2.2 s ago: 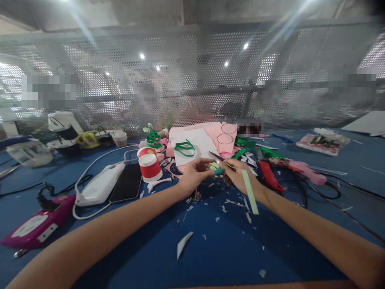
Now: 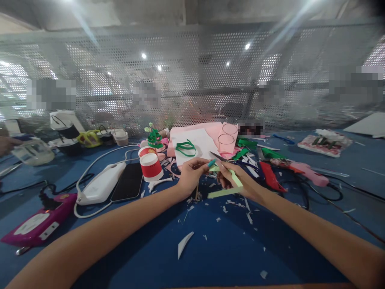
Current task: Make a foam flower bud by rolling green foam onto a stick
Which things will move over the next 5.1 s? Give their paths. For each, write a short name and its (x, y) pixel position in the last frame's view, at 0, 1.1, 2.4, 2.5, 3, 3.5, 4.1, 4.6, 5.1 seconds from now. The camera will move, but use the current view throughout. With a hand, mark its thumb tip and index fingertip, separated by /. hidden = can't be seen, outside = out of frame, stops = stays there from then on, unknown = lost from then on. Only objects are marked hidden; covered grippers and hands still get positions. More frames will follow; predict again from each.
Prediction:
light green foam strip: (236, 181) (224, 180) (246, 180) (247, 177) (249, 168) (251, 184) (246, 172) (247, 168) (247, 169)
left hand: (212, 166)/(210, 165) (218, 174)/(215, 155) (217, 168)/(217, 162) (217, 168)/(217, 162) (217, 170)/(216, 163) (217, 170)/(215, 160) (220, 175)/(218, 158) (220, 176)/(222, 164) (217, 174)/(218, 163)
right hand: (218, 166)/(215, 176) (219, 164)/(218, 167) (223, 160)/(224, 170) (223, 160)/(221, 171) (222, 160)/(215, 168) (221, 163)/(219, 172) (219, 166)/(221, 175) (220, 170)/(220, 177) (220, 165)/(212, 169)

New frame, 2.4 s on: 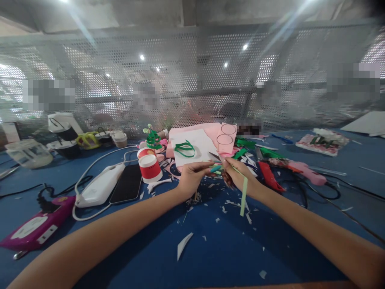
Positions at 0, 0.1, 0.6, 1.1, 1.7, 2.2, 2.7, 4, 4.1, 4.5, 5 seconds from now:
light green foam strip: (244, 180) (245, 177) (247, 168) (250, 184) (244, 172) (246, 169) (245, 169) (243, 169) (242, 170) (237, 168) (234, 171)
left hand: (215, 169)/(215, 163) (215, 169)/(215, 163) (216, 171)/(215, 164) (216, 170)/(213, 160) (218, 176)/(217, 159) (218, 176)/(221, 164) (215, 174)/(216, 164) (216, 174)/(214, 155) (216, 174)/(214, 154) (213, 173)/(213, 157) (211, 173)/(212, 156)
right hand: (222, 160)/(222, 171) (221, 161)/(220, 171) (220, 160)/(214, 168) (219, 163)/(218, 172) (218, 167)/(220, 175) (218, 171)/(219, 177) (218, 165)/(211, 170) (218, 165)/(217, 170) (217, 166)/(216, 169) (216, 167)/(216, 171) (215, 170)/(216, 175)

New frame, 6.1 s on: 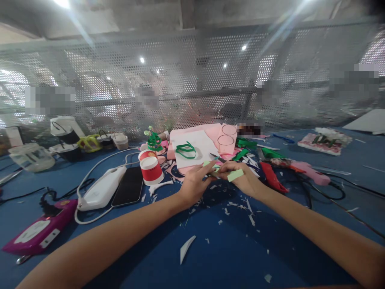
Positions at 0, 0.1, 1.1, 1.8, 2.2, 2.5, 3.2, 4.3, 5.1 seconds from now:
light green foam strip: (233, 175) (231, 171) (234, 170) (233, 171) (235, 169) stops
left hand: (212, 177)/(216, 161) (213, 177)/(218, 162) (214, 176)/(216, 165) (216, 174)/(213, 159) (216, 172)/(212, 160) (215, 171)/(213, 159) (215, 172)/(214, 161) (210, 167)/(210, 163) (211, 168)/(209, 161)
right hand: (218, 175)/(218, 177) (218, 176)/(217, 177) (220, 169)/(224, 172) (218, 171)/(217, 178) (218, 172)/(215, 170) (218, 172)/(219, 168) (221, 169)/(223, 165) (220, 167)/(222, 167) (222, 165)/(225, 166)

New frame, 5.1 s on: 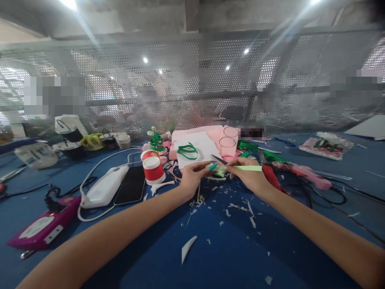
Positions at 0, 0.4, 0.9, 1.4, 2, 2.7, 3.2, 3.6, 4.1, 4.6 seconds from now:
light green foam strip: (238, 168) (237, 168) (237, 168) (230, 167) (212, 164) (218, 166) (214, 169) (217, 170) (219, 171) (212, 165)
left hand: (214, 169)/(212, 162) (211, 167)/(208, 164) (211, 167)/(210, 166) (207, 164)/(205, 163) (200, 162)/(196, 155) (204, 163)/(201, 163) (206, 164)/(204, 164) (205, 164)/(203, 163) (211, 167)/(210, 168) (214, 171)/(210, 171)
right hand: (224, 166)/(227, 168) (224, 167)/(226, 169) (225, 166)/(228, 168) (232, 159)/(240, 154) (209, 181)/(213, 158) (210, 180)/(205, 169) (210, 181)/(211, 164) (206, 190)/(209, 168) (205, 187)/(211, 163) (211, 177)/(214, 177)

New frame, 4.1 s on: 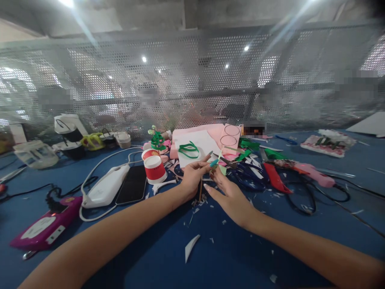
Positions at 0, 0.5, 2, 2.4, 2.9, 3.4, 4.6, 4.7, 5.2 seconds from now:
light green foam strip: (221, 169) (214, 164) (220, 168) (215, 165) (216, 166) (213, 178) (216, 193) (216, 193) (214, 194)
left hand: (213, 165)/(212, 166) (217, 169)/(212, 170) (211, 160)/(213, 166) (220, 175)/(221, 174) (219, 184)/(223, 169) (219, 180)/(220, 169) (217, 176)/(216, 161) (217, 176)/(216, 161) (216, 176)/(218, 164)
right hand: (207, 185)/(214, 162) (214, 175)/(216, 176) (223, 170)/(223, 171) (225, 174)/(224, 175) (228, 176)/(222, 177) (228, 178)/(221, 178) (222, 170)/(220, 177) (220, 172)/(221, 178) (218, 175)/(218, 179)

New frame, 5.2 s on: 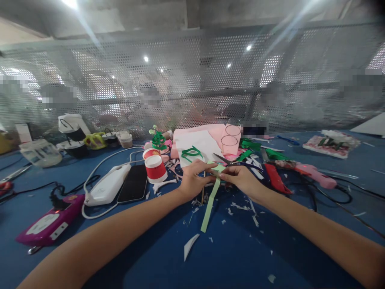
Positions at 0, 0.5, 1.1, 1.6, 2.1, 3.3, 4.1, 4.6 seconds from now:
light green foam strip: (213, 194) (215, 195) (239, 207) (231, 167) (234, 164) (236, 164) (221, 165) (224, 170)
left hand: (215, 176)/(218, 165) (213, 167)/(221, 160) (221, 185)/(225, 175) (211, 164)/(210, 165) (218, 171)/(216, 171) (220, 176)/(220, 166) (219, 175)/(218, 164) (224, 180)/(223, 167)
right hand: (217, 175)/(218, 179) (216, 178)/(221, 181) (220, 183)/(218, 185) (231, 170)/(220, 177) (226, 164)/(226, 181) (226, 163)/(225, 178) (222, 169)/(216, 168) (222, 170)/(217, 171)

